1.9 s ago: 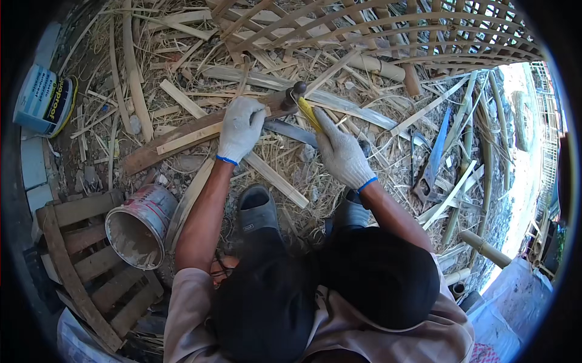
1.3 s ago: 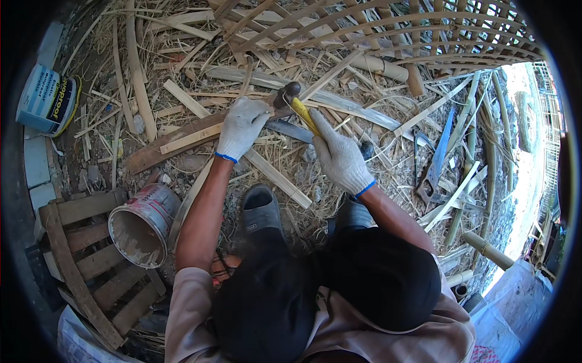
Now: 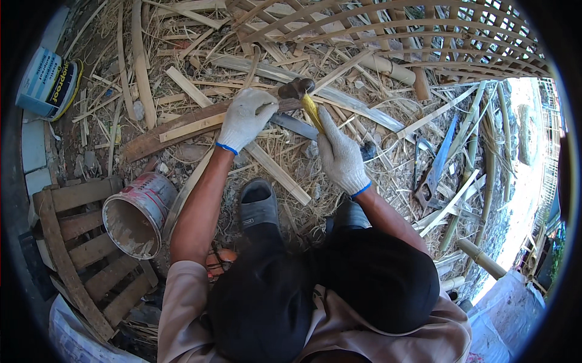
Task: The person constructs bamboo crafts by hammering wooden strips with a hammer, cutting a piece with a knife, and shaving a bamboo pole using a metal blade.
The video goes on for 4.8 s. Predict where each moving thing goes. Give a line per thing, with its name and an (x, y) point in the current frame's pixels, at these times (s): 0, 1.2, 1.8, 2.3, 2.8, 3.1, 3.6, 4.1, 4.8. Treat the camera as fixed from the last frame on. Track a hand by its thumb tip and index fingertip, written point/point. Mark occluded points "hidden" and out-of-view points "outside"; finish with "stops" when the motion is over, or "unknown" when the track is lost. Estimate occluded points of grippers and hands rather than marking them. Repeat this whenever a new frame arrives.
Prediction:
yellow-handled hammer: (310, 109) (326, 170) stops
short flat bamboo strip: (207, 123) (217, 119) (220, 122) (199, 71) (199, 71) (199, 71) (199, 71) hidden hidden
left hand: (273, 105)/(271, 96) (280, 173)/(282, 162) (293, 186)/(294, 178) (293, 185)/(295, 178) (255, 112)/(259, 103) (171, 7)/(172, 8) (208, 36)/(210, 38) (197, 50)/(198, 55) (192, 50)/(194, 56)
right hand: (321, 139)/(323, 108) (318, 143)/(316, 134) (278, 110)/(275, 102) (264, 63)/(270, 44) (320, 46)/(322, 42) (296, 45)/(295, 39) (304, 39)/(301, 33) (262, 47)/(269, 44) (245, 41)/(254, 38)

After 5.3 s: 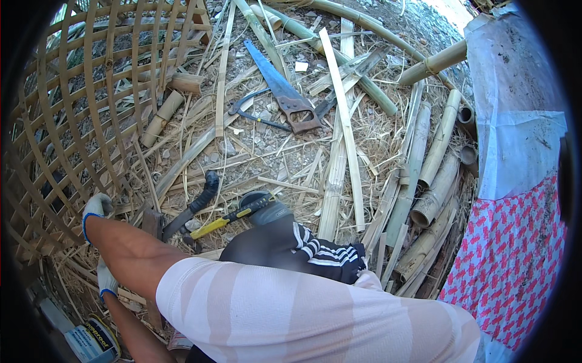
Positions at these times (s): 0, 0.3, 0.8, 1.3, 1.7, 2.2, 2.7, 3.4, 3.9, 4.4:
left hand: (110, 257)/(112, 253) (112, 260)/(113, 257) (110, 259)/(110, 254) (114, 235)/(119, 234) (119, 247)/(122, 246) (120, 241)/(124, 240) (126, 238)/(130, 237) (126, 232)/(130, 230) (129, 228)/(133, 227) (135, 220)/(140, 219)
right hand: (110, 227)/(111, 216) (109, 226)/(110, 216) (107, 226)/(108, 215) (101, 196)/(102, 183) (343, 162)/(346, 159) (376, 210)/(388, 207) (381, 212)/(387, 202) (379, 207)/(392, 200) (395, 210)/(423, 205) (491, 134)/(490, 133)

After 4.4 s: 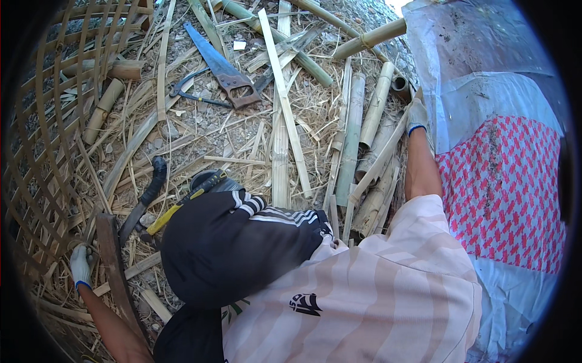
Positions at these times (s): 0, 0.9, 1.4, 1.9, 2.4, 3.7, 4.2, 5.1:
yellow-handled hammer: (170, 214) (170, 214) (170, 214) (170, 214) (170, 214) (155, 229) (166, 220) (166, 220)
long flat bamboo slat: (379, 163) (179, 126) (176, 135) (135, 224) (108, 287) (114, 314) (116, 324) hidden
left hand: (81, 245)/(85, 243) (72, 219)/(73, 214) (115, 175)/(114, 169) (96, 278)/(95, 275) outside (108, 243)/(106, 240) (95, 280)/(92, 277) unknown
right hand: (410, 100)/(409, 100) (211, 111)/(212, 107) (160, 149)/(163, 143) (204, 127)/(186, 140) (112, 205)/(112, 206) (162, 227)/(151, 222) (118, 223)/(106, 222) (154, 258)/(131, 252)

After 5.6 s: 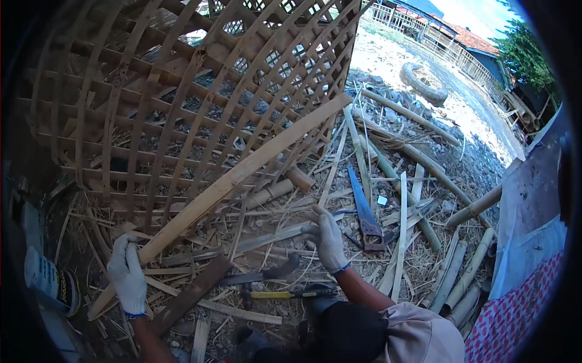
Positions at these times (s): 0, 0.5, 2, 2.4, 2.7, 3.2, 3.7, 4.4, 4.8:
yellow-handled hammer: (280, 294) (280, 294) (266, 263) (232, 254) (237, 256) (239, 256) (247, 259) stops
long flat bamboo slat: (223, 185) (193, 281) (171, 294) stops
left hand: (127, 247)/(130, 241) (141, 286)/(140, 283) (227, 265)/(225, 264) (226, 264)/(225, 265) (228, 264)/(226, 263) (228, 266)/(226, 264) (223, 263)/(222, 262) stops
right hand: (323, 217)/(314, 208) (278, 234)/(281, 240) (269, 271)/(266, 260) (246, 266)/(225, 248) (248, 268)/(228, 251) (253, 267)/(237, 250) (258, 269)/(245, 251) (257, 269)/(244, 253) (257, 265)/(247, 248)

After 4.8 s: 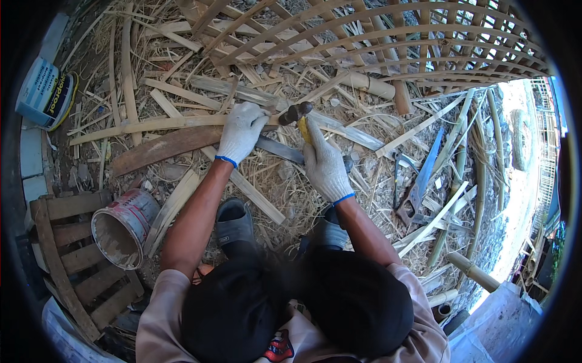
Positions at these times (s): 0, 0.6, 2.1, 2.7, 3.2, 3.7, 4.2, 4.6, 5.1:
yellow-handled hammer: (304, 130) (282, 119) (312, 123) (300, 134) (307, 133) (295, 112) (294, 119) (290, 120) (301, 131)
right hand: (310, 147)/(312, 120) (302, 143)/(293, 109) (318, 149)/(322, 123) (309, 156)/(312, 130) (314, 153)/(318, 129) (309, 144)/(307, 109) (306, 150)/(300, 117) (309, 154)/(305, 121) (310, 158)/(309, 131)

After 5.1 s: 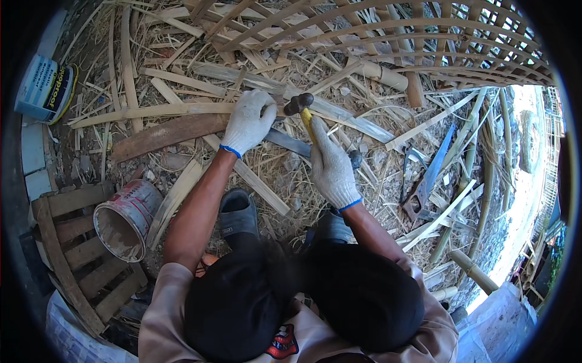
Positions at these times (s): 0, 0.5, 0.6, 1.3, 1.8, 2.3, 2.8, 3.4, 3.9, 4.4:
yellow-handled hammer: (307, 121) (299, 118) (301, 118) (308, 116) (300, 113) (306, 116) (317, 112) (307, 130) stops
left hand: (273, 108)/(271, 106) (275, 119)/(273, 115) (275, 121)/(273, 118) (269, 108)/(270, 106) (274, 108)/(273, 104) (277, 112)/(275, 110) (275, 112)/(274, 110) (274, 110)/(274, 105) (274, 100)/(272, 99) (277, 116)/(275, 115)

